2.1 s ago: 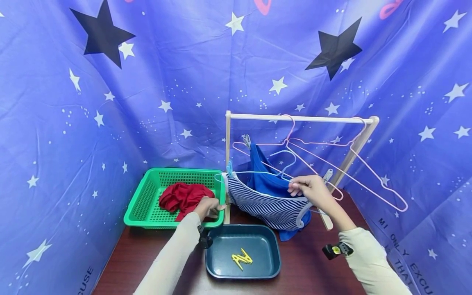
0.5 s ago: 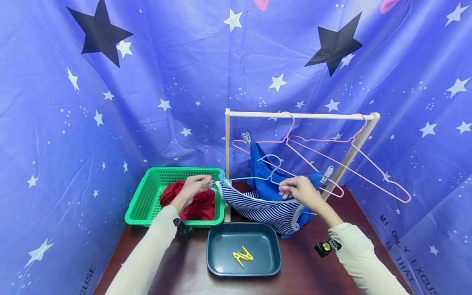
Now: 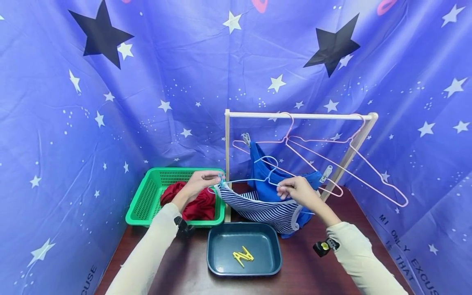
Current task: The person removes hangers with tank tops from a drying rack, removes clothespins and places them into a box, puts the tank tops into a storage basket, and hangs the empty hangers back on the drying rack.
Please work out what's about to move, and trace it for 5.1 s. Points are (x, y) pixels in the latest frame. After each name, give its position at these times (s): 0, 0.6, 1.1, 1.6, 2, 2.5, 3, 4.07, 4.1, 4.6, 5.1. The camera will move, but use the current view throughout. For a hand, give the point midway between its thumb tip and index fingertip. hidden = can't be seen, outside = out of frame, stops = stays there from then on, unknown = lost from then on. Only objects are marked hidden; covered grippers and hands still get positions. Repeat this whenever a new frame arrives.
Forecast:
light blue clothespin: (222, 180) (220, 182) (218, 184) (217, 184) (217, 184) (215, 184) stops
left hand: (227, 177) (226, 175) (224, 176) (224, 177) (223, 176) (222, 177) (221, 178) stops

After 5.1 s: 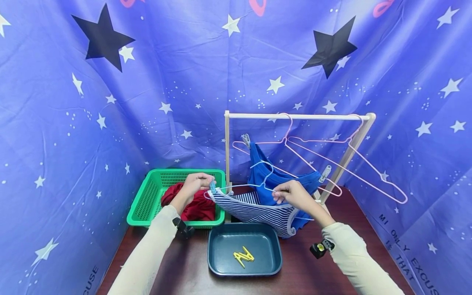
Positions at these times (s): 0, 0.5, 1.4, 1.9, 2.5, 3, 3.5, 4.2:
left hand: (218, 181) (218, 181) (217, 178) (211, 178) (209, 176) (211, 177) (214, 178) (224, 177)

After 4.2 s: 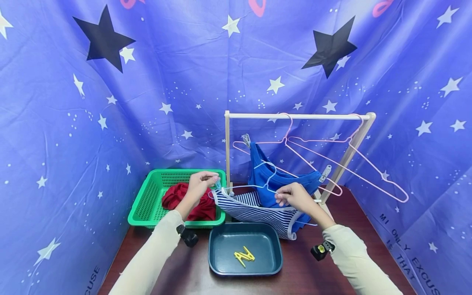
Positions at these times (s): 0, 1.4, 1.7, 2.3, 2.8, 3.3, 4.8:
light blue wire hanger: (265, 189) (260, 196) (255, 201) (250, 209) (244, 208) stops
navy and white striped tank top: (259, 212) (254, 209) (249, 209) (245, 209) (241, 206) (241, 207) (237, 203)
light blue clothespin: (218, 184) (255, 227) hidden hidden hidden hidden (256, 249)
light blue clothespin: hidden hidden (291, 220) (275, 233) (266, 235) (266, 235) (264, 230)
left hand: (224, 177) (267, 233) (267, 241) (270, 254) (269, 256) (268, 257) (267, 234)
right hand: (282, 197) (275, 202) (268, 207) (256, 213) (249, 212) (249, 211) (247, 208)

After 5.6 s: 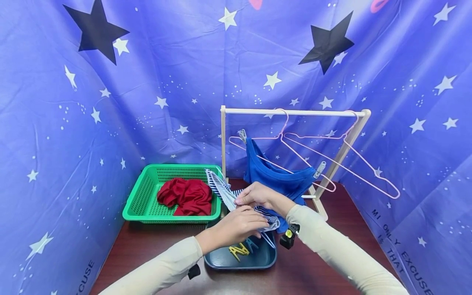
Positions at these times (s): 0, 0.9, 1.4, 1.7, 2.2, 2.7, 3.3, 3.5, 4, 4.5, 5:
navy and white striped tank top: (232, 200) (232, 200) (232, 200) (232, 200) (231, 199) (231, 197) (238, 201) (240, 204) stops
light blue clothespin: (260, 229) (258, 229) (257, 229) (257, 229) (255, 228) (252, 226) (242, 220) (238, 221) (236, 225) (238, 231) (242, 236)
left hand: (272, 232) (266, 229) (264, 227) (264, 227) (264, 226) (260, 219) (251, 218) (246, 221) (243, 226) (244, 233) (247, 238)
right hand: (242, 204) (242, 205) (242, 205) (242, 206) (243, 207) (246, 206) (248, 203) (251, 203) stops

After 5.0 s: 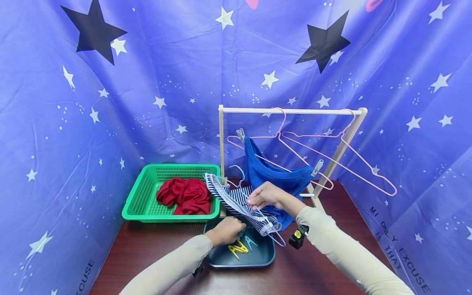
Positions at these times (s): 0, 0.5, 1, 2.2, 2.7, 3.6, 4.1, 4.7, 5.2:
light blue wire hanger: (243, 198) (244, 197) (244, 198) (245, 195) (247, 189) (258, 173) stops
navy and white striped tank top: (240, 204) (240, 204) (240, 205) (241, 204) (247, 206) (253, 200) (249, 199) (246, 198) (243, 196)
left hand: (246, 236) (242, 234) (237, 235) (238, 236) (238, 202) (221, 174) (216, 170) (210, 172) (206, 170)
right hand: (253, 203) (254, 202) (255, 203) (256, 201) (261, 192) (275, 178) stops

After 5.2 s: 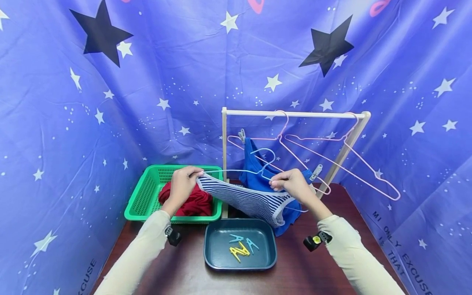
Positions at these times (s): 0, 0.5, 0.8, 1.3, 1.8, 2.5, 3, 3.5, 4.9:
light blue wire hanger: (258, 175) (261, 175) (265, 173) (259, 173) (248, 177) (239, 182) (237, 182) (236, 182) (236, 162)
navy and white striped tank top: (246, 198) (246, 198) (246, 198) (249, 203) (248, 206) (250, 210) (251, 214) (250, 214) (242, 209)
left hand: (209, 171) (207, 170) (204, 173) (212, 180) (232, 189) (261, 201) (267, 202) (264, 203) (262, 209)
right hand: (277, 183) (279, 183) (281, 182) (276, 181) (260, 182) (246, 185) (244, 186) (242, 186) (248, 166)

